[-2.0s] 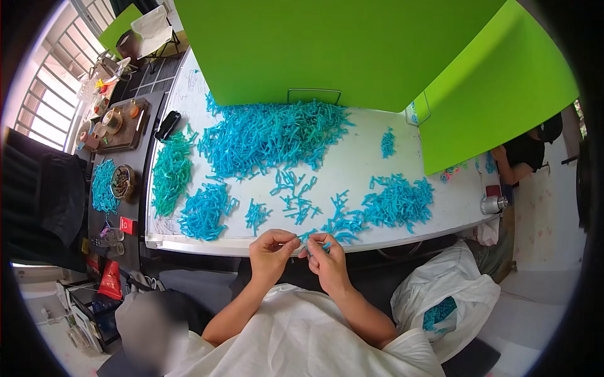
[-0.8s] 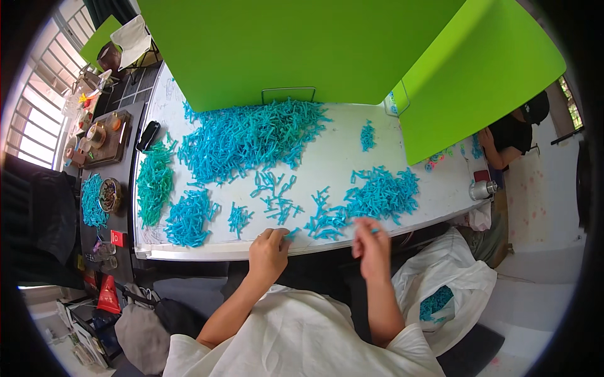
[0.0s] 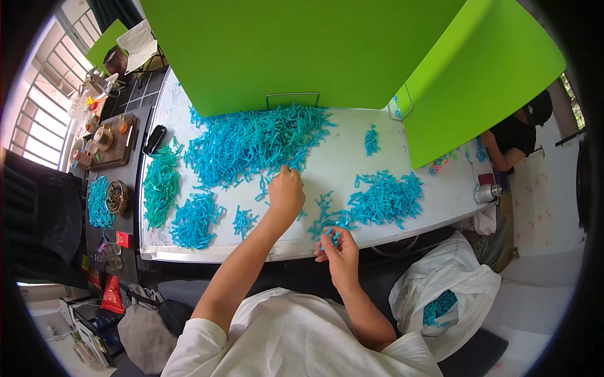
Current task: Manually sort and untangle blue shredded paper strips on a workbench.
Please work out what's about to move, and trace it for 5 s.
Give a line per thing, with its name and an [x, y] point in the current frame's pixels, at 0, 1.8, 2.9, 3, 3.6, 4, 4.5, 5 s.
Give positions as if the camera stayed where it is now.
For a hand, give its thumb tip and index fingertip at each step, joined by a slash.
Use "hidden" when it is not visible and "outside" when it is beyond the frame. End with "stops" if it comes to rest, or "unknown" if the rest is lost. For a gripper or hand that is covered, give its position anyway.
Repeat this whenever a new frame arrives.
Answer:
handful of blue plastic pieces: [333, 236] [330, 243] [344, 228] [342, 229] [313, 231] [314, 232] [318, 241] [404, 207]
small bunch of blue plastic pieces: [323, 222] [323, 222] [323, 222] [323, 222] [323, 222] [323, 222] [323, 222] [337, 226]
small blue plastic clip: hidden hidden [288, 190] [289, 192] [299, 227] [302, 231] [312, 240] hidden
left hand: [299, 184]/[296, 182] [302, 237]/[297, 233] [291, 193]/[284, 191] [292, 194]/[285, 191] [297, 229]/[291, 226] [299, 233]/[293, 229] [310, 244]/[305, 240] [332, 241]/[331, 216]
right hand: [326, 235]/[324, 230] [314, 240]/[313, 238] [340, 229]/[335, 224] [337, 230]/[332, 225] [315, 236]/[311, 232] [314, 236]/[312, 234] [321, 246]/[319, 244] [401, 203]/[410, 198]

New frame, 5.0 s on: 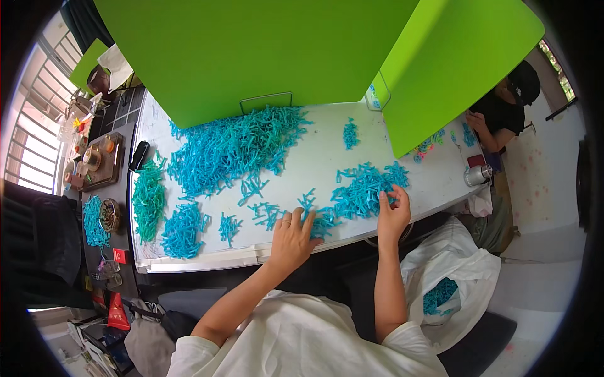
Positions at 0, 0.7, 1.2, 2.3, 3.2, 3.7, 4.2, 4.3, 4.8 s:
small bunch of blue plastic pieces: [316, 224] [299, 230] [288, 240] [318, 269] [294, 243] [295, 244] [301, 246] [305, 248] [320, 258]
small blue plastic clip: hidden hidden hidden hidden hidden [279, 229] [287, 236] [290, 238] [295, 245]
left hand: [318, 239]/[314, 214] [301, 238]/[299, 230] [296, 239]/[294, 234] [290, 236]/[296, 232] [242, 205]/[238, 203] [273, 235]/[272, 230] [279, 241]/[279, 237] [283, 243]/[282, 239] [288, 241]/[286, 236]
right hand: [384, 194]/[394, 188] [319, 238]/[321, 232] [313, 258]/[309, 256] [316, 249]/[309, 253] [298, 236]/[295, 233] [291, 234]/[288, 231] [297, 240]/[294, 239] [298, 244]/[295, 243] [326, 236]/[314, 238]

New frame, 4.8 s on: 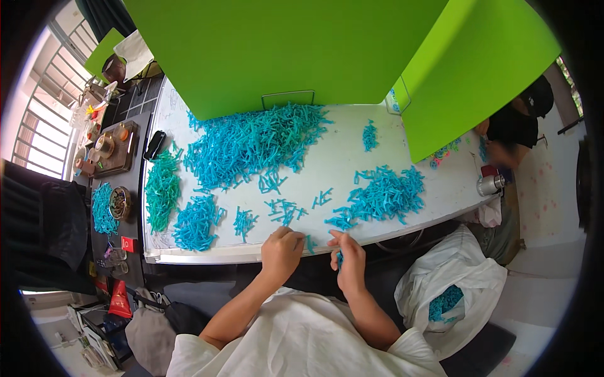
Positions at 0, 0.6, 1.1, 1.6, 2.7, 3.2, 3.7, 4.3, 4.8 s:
small bunch of blue plastic pieces: [339, 257] [317, 258] [317, 254] [316, 242] [319, 242] [318, 245] [325, 248] [310, 241] [318, 242]
left hand: [303, 239]/[301, 234] [308, 245]/[308, 241] [279, 212]/[279, 207] [264, 193]/[262, 189] [287, 236]/[288, 233] [305, 242]/[303, 240] [322, 259]/[318, 249] [278, 219]/[277, 214] [265, 205]/[263, 197]
right hand: [341, 236]/[329, 237] [326, 231]/[305, 239] [311, 240]/[304, 241] [305, 233]/[302, 233] [304, 233]/[303, 233] [323, 242]/[320, 243] [330, 232]/[321, 225] [312, 232]/[307, 231] [308, 236]/[307, 233]

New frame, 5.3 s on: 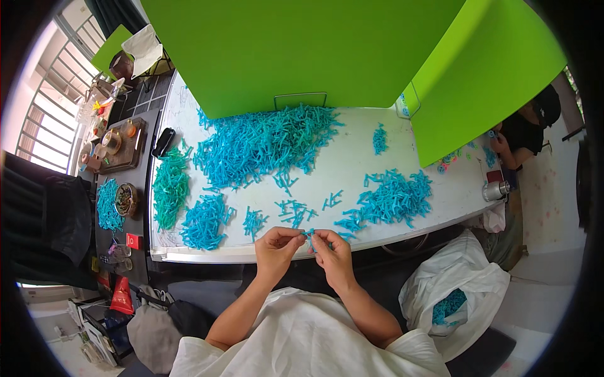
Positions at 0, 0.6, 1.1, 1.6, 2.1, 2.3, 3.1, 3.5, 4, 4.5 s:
small bunch of blue plastic pieces: [324, 246] [321, 247] [333, 256] [322, 239] stops
small blue plastic clip: hidden hidden hidden hidden [272, 180] [278, 208] [311, 255] [315, 253] stops
left hand: [301, 237]/[298, 233] [304, 240]/[302, 237] [304, 246]/[301, 236] [283, 192]/[277, 190] [270, 187]/[266, 188] [273, 208]/[270, 205] [307, 256]/[304, 252] stops
right hand: [315, 238]/[311, 235] [320, 240]/[316, 239] [321, 248]/[322, 247] [333, 241]/[339, 230] [332, 240]/[329, 231] [325, 242]/[326, 234] [318, 262]/[318, 256] [327, 253]/[326, 248] [325, 255]/[324, 250] [320, 260]/[320, 255]

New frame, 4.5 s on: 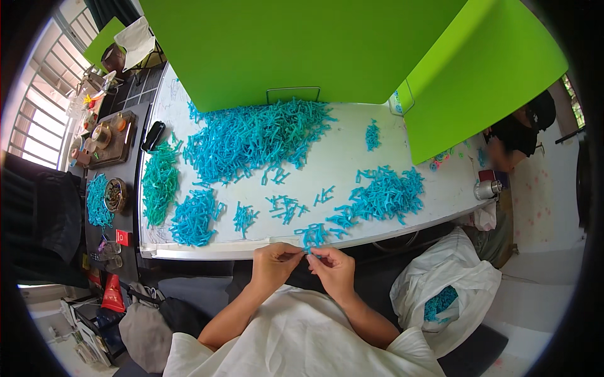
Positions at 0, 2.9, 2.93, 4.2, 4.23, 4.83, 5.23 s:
small bunch of blue plastic pieces: [314, 235] [317, 229] [317, 229] [372, 240] [373, 240] [365, 250] [367, 255]
left hand: [300, 253]/[299, 251] [324, 248]/[321, 223] [325, 249]/[323, 223] [350, 223]/[351, 219] [349, 224]/[351, 221] [369, 229]/[364, 220] [342, 208]/[336, 206]
right hand: [311, 256]/[310, 251] [349, 229]/[358, 220] [350, 230]/[360, 220] [381, 232]/[373, 221] [383, 231]/[373, 222] [373, 233]/[362, 236] [364, 240]/[362, 239]

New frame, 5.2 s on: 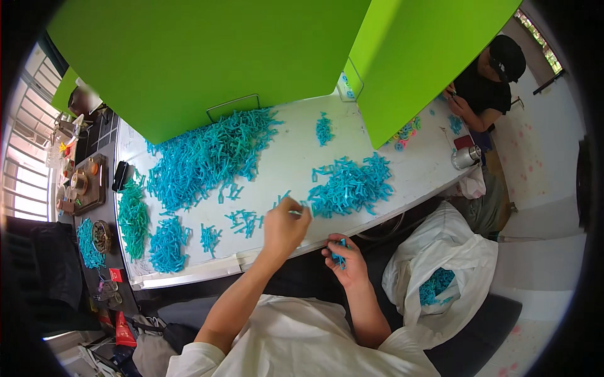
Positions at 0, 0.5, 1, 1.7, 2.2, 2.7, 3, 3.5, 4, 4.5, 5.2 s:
small bunch of blue plastic pieces: [339, 254] [288, 264] [301, 265] [303, 260] [291, 263] [269, 256] [269, 257] [279, 257] [298, 254] [303, 255] [287, 261]
loose cluster of teal plastic clips: [244, 222] [244, 222] [235, 220] [221, 230] [210, 238] stops
small blue plastic clip: hidden hidden hidden hidden hidden [237, 239] [251, 243] [261, 243] [283, 244] hidden hidden
left hand: [304, 212]/[297, 211] [265, 263]/[265, 259] [285, 220]/[289, 198] [247, 248]/[240, 219] [235, 190]/[234, 188] [234, 242]/[230, 240] [246, 248]/[241, 246] [256, 249]/[251, 248] [278, 246]/[275, 244] [283, 253]/[285, 246] [258, 260]/[261, 251]
right hand: [334, 240]/[332, 239] [272, 270]/[272, 265] [291, 258]/[286, 253] [300, 247]/[292, 250] [281, 256]/[276, 256] [261, 248]/[258, 245] [262, 246]/[259, 244] [271, 247]/[266, 244] [288, 251]/[285, 245] [313, 233]/[294, 237] [276, 243]/[272, 247]

